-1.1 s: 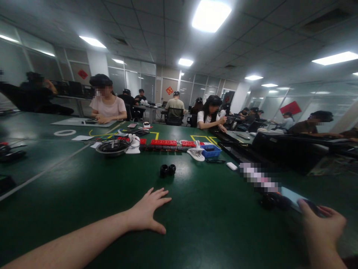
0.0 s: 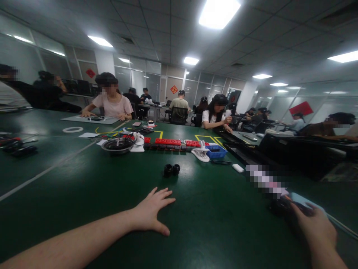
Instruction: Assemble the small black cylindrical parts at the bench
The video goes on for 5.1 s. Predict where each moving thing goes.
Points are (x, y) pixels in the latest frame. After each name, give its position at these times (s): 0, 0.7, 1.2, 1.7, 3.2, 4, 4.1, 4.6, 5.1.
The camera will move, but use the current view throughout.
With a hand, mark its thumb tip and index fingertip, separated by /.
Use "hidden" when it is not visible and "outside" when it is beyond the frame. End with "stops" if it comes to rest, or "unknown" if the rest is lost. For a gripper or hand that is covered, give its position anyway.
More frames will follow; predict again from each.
black threaded cylindrical body: (168, 172) (168, 172) (168, 172) (166, 171) (166, 207) stops
black round cap nut: (168, 169) (168, 169) (168, 169) (168, 169) (172, 205) stops
left hand: (168, 235)/(177, 198) (169, 230)/(177, 198) (170, 213)/(173, 194) (173, 175)/(166, 170) (171, 220)/(173, 203) (170, 217)/(173, 202) stops
right hand: (294, 200)/(306, 204) (282, 187)/(291, 180) (178, 183)/(175, 176) (181, 181)/(179, 173) (164, 217)/(166, 192) (173, 212)/(166, 190) (174, 214)/(165, 192) (172, 212)/(166, 190) (169, 211)/(166, 189)

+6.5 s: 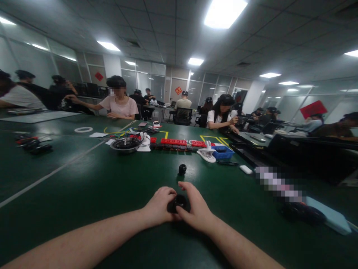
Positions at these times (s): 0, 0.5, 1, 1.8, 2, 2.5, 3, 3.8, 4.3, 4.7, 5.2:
black round cap nut: (182, 203) (181, 201) (181, 201) (181, 198) (181, 200) (181, 199) (180, 200) (180, 200) (182, 201) (191, 197) (194, 202)
right hand: (182, 209)/(178, 184) (180, 209)/(178, 185) (175, 209)/(179, 183) (181, 208)/(178, 184) (180, 208)/(180, 181) (183, 209)/(177, 185) (173, 209)/(178, 184) (174, 208)/(176, 188) (186, 206)/(178, 196) (193, 202)/(189, 186) (196, 213)/(190, 186)

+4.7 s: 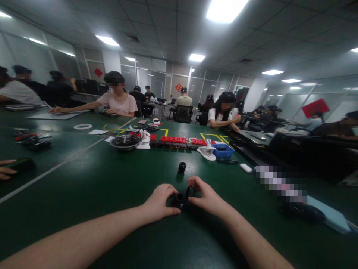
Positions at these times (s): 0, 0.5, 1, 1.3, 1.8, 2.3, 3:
black threaded cylindrical body: (177, 200) (177, 201) (180, 200) (183, 212) (258, 249) (313, 239) (315, 234)
left hand: (179, 213)/(177, 197) (180, 212)/(178, 197) (176, 220)/(176, 187) (171, 230)/(176, 187) (170, 227)/(176, 186) unknown
right hand: (192, 200)/(189, 184) (195, 211)/(189, 184) (176, 213)/(173, 189) (179, 231)/(176, 208) (255, 253)/(249, 237) (303, 233)/(309, 225) (308, 223)/(322, 220)

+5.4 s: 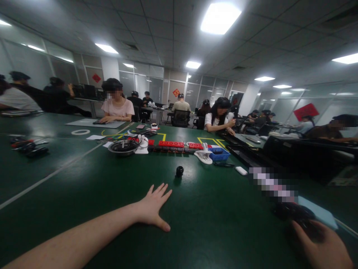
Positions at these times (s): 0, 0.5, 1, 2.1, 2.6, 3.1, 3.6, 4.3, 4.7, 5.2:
black round cap nut: (311, 231) (309, 231) (319, 234) (301, 229) stops
black threaded cylindrical body: (179, 173) (179, 173) (179, 173) (178, 173) (168, 199) (168, 202) stops
black round cap nut: (180, 170) (180, 170) (180, 170) (179, 170) (176, 198) (176, 201) stops
right hand: (294, 219)/(304, 220) (295, 221)/(304, 217) (301, 220)/(316, 218) (177, 173)/(176, 165) (174, 204)/(172, 192) (177, 210)/(172, 197) (169, 209)/(171, 198) (177, 204)/(172, 191) (172, 209)/(174, 198) (175, 206)/(176, 190)

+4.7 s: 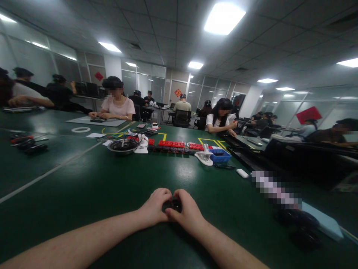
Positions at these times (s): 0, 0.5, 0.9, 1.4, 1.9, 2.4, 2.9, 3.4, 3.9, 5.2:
right hand: (171, 212)/(174, 200) (174, 209)/(175, 193) (176, 212)/(170, 196) (170, 212)/(174, 195) (179, 210)/(175, 192) (174, 213)/(169, 202) (169, 214)/(168, 210) (177, 210)/(176, 187) (173, 210)/(175, 190) (173, 215)/(170, 198)

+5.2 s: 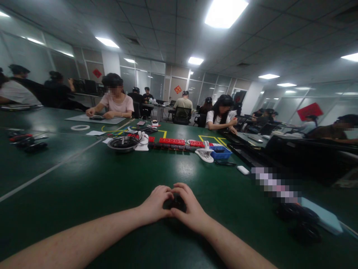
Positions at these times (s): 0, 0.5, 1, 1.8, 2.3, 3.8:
black round cap nut: (178, 203) (180, 200) (177, 203) (178, 202) (179, 200) (195, 203)
right hand: (175, 212)/(171, 195) (175, 206)/(175, 191) (180, 206)/(171, 191) (182, 206)/(176, 194) (173, 207)/(175, 198) (193, 209)/(196, 201)

